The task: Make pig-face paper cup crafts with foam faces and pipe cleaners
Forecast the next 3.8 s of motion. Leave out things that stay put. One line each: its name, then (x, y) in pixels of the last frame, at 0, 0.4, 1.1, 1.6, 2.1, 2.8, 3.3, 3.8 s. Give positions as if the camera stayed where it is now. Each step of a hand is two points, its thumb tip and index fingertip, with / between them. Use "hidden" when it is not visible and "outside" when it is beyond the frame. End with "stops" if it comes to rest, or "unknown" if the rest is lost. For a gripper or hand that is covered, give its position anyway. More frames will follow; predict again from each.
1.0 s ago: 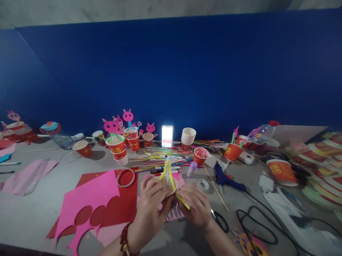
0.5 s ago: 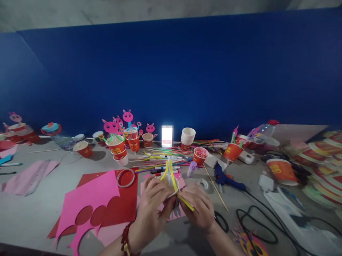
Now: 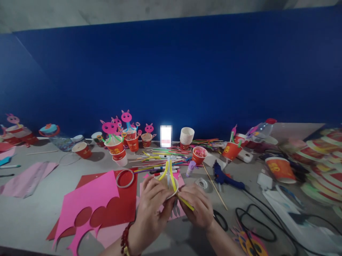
left hand: (171, 195)/(177, 198) (171, 196)/(178, 198) (171, 195)/(178, 195) (166, 197)/(178, 199) (169, 197)/(177, 199) (170, 193)/(174, 200) (167, 191)/(171, 193) (166, 193)/(169, 195)
right hand: (183, 199)/(176, 196) (183, 199)/(177, 197) (181, 194)/(176, 194) (178, 197)/(176, 187) (175, 199)/(176, 199) (173, 198)/(177, 197) (169, 194)/(172, 189) (222, 179)/(217, 171)

